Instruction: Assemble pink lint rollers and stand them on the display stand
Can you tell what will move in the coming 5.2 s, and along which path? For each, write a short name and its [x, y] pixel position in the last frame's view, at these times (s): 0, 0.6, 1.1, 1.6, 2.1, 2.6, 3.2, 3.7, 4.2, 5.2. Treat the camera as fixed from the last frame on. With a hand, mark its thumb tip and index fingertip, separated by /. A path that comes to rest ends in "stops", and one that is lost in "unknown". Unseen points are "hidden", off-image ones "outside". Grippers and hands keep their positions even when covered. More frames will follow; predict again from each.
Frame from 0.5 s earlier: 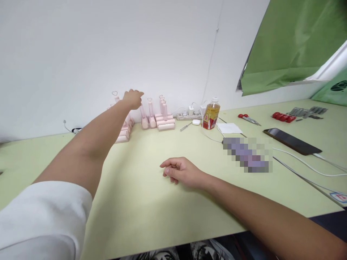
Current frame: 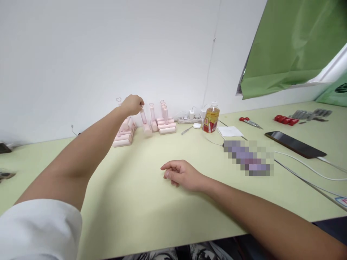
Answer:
pink roller head frame: [147, 129] [170, 155] [161, 165] [155, 160] [152, 156] [153, 155] [166, 153] [164, 173] [166, 179] [159, 178]
translucent roller cover: [148, 134] [177, 154] [169, 162] [173, 156] [178, 151] [176, 148] [175, 149] stops
white adhesive roll: hidden [175, 154] [167, 162] [161, 158] [158, 154] [159, 152] [165, 146] [160, 166] [162, 171] [157, 160]
clear pink handle tube: [143, 117] [154, 155] [154, 164] [148, 161] [144, 159] [144, 159] [171, 176] [171, 196] [163, 207] [151, 203]
pink heart-loop handle cap: hidden hidden hidden hidden hidden hidden [174, 199] [180, 216] [167, 237] [147, 229]
left hand: [140, 108]/[143, 107] [143, 160]/[147, 153] [155, 168]/[157, 164] [148, 163]/[151, 159] [145, 160]/[147, 155] [147, 160]/[148, 154] [170, 175]/[168, 168] [163, 167]/[164, 163] [164, 173]/[168, 170] [157, 168]/[157, 156]
right hand: [163, 174]/[161, 172] [174, 151]/[174, 154] [168, 163]/[168, 155] [174, 155]/[176, 149] [184, 153]/[180, 145] [188, 149]/[179, 140] [175, 148]/[172, 150] [165, 164]/[165, 162] [170, 171]/[173, 165] [168, 166]/[172, 163]

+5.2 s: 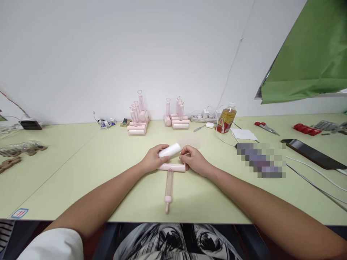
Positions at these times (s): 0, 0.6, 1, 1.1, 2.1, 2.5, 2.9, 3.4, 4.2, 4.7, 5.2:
pink roller head frame: [172, 168] [172, 168] [172, 168] [172, 168] [172, 168] [172, 168] [172, 168] [171, 167] [169, 159] [169, 158] [164, 163]
white adhesive roll: [170, 151] [170, 148] [172, 151] [171, 151] [178, 146] [210, 132] [206, 138] [201, 138] stops
clear pink handle tube: [169, 185] [169, 185] [169, 185] [169, 185] [169, 185] [169, 185] [169, 185] [168, 182] [182, 159] stops
left hand: [169, 158]/[170, 147] [167, 149]/[158, 143] [167, 150]/[158, 147] [167, 148]/[157, 148] [172, 147]/[161, 146] [182, 149]/[184, 145] [194, 151]/[199, 151] [176, 166]/[173, 167] [174, 155]/[177, 154] [174, 158]/[179, 154] [166, 165]/[170, 161]
right hand: [180, 157]/[183, 155] [182, 153]/[179, 145] [183, 157]/[181, 150] [182, 157]/[180, 149] [184, 147]/[184, 140] [211, 128]/[215, 121] [203, 135]/[206, 128] [200, 138]/[205, 128] [182, 166]/[178, 162] [183, 164]/[179, 161] [186, 162]/[183, 159]

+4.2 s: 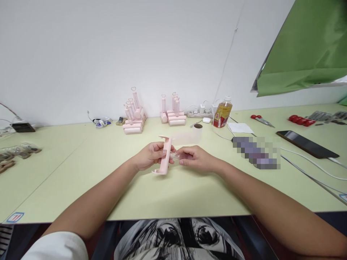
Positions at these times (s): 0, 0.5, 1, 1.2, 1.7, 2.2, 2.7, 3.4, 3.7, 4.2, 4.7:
pink roller head frame: [165, 156] [165, 155] [159, 160] [160, 150] [164, 150] [179, 150] [189, 147] [180, 148] stops
clear pink handle tube: [178, 155] [177, 155] [178, 155] [191, 133] [178, 162] [169, 184] [176, 161] [173, 158] [175, 162] [175, 160] [171, 153]
pink heart-loop handle cap: hidden hidden hidden hidden hidden hidden hidden [179, 158] [183, 161] [182, 158] [208, 131]
left hand: [170, 152]/[173, 150] [170, 154]/[176, 150] [161, 162]/[166, 158] [165, 149]/[167, 144] [162, 149]/[164, 149] [175, 150]/[177, 150] [187, 142]/[184, 149] [176, 162]/[175, 159] [181, 168]/[176, 167] [180, 166]/[178, 166] [177, 158]/[173, 151]
right hand: [179, 162]/[175, 158] [180, 160]/[176, 158] [182, 159]/[180, 155] [191, 141]/[190, 138] [184, 165]/[182, 163] [176, 190]/[174, 185] [183, 166]/[182, 164] [175, 156]/[177, 163] [176, 162]/[185, 170] [184, 156]/[188, 168] [201, 132]/[206, 132]

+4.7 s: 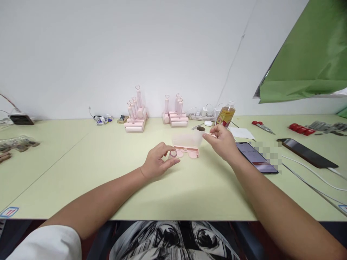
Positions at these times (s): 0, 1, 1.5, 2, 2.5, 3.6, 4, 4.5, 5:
clear pink handle tube: [172, 154] [186, 157] [206, 143] [206, 143] hidden [206, 144] stops
left hand: [178, 159]/[174, 152] [187, 173]/[181, 173] [176, 166]/[176, 153] [179, 167]/[177, 149] [178, 167]/[178, 153] [172, 163]/[168, 165] [165, 154]/[164, 151] [171, 124]/[171, 114] [172, 107]/[168, 101]
right hand: [204, 135]/[208, 135] [182, 162]/[183, 162] [200, 145]/[206, 148] [198, 146]/[204, 145] [194, 145]/[199, 150] [184, 169]/[191, 170] [184, 169]/[186, 169] [183, 168]/[182, 165] [181, 169]/[178, 164]

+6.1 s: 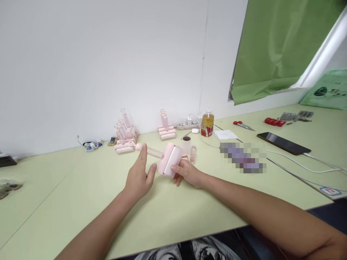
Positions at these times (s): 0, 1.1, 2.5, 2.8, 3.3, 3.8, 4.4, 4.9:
pink lint roller: [164, 157] [160, 170] [161, 169] [161, 168] [161, 168] [161, 167] [161, 167] [150, 156]
translucent roller cover: [174, 161] [172, 168] [172, 167] [172, 167] [171, 166] [171, 166] [172, 165] [177, 159]
left hand: [154, 165]/[145, 144] [161, 170]/[162, 166] [161, 169]/[162, 164] [162, 169]/[162, 164] [162, 168]/[162, 163] [162, 168]/[161, 162] [162, 167]/[162, 162] [147, 158]/[146, 154]
right hand: [170, 167]/[169, 170] [173, 164]/[176, 167] [174, 164]/[178, 166] [173, 163]/[178, 166] [174, 162]/[178, 165] [174, 161]/[179, 165] [174, 161]/[180, 164] [180, 154]/[185, 158]

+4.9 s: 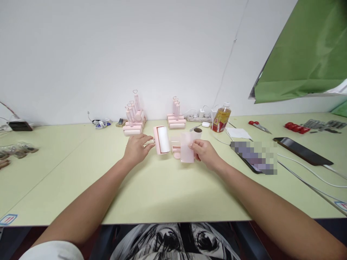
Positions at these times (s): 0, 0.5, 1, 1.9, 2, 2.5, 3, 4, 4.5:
pink lint roller: [160, 141] [161, 142] [155, 132] [159, 133] [164, 136] [177, 155] [174, 166] [172, 173] [172, 174]
translucent roller cover: [187, 148] [186, 149] [185, 148] [163, 146] [161, 145] [150, 144] stops
left hand: [154, 143]/[153, 140] [154, 144]/[154, 140] [149, 139]/[148, 135] [152, 141]/[153, 137] [157, 145]/[158, 140] [170, 158]/[166, 148] [166, 155]/[166, 153] [168, 164]/[165, 161] [167, 164]/[164, 161]
right hand: [188, 144]/[192, 149] [187, 145]/[192, 149] [188, 144]/[189, 149] [157, 133]/[159, 135] [166, 130]/[165, 135] [178, 151]/[175, 144] [175, 161]/[168, 154] [166, 168]/[166, 165] [166, 169]/[166, 165]

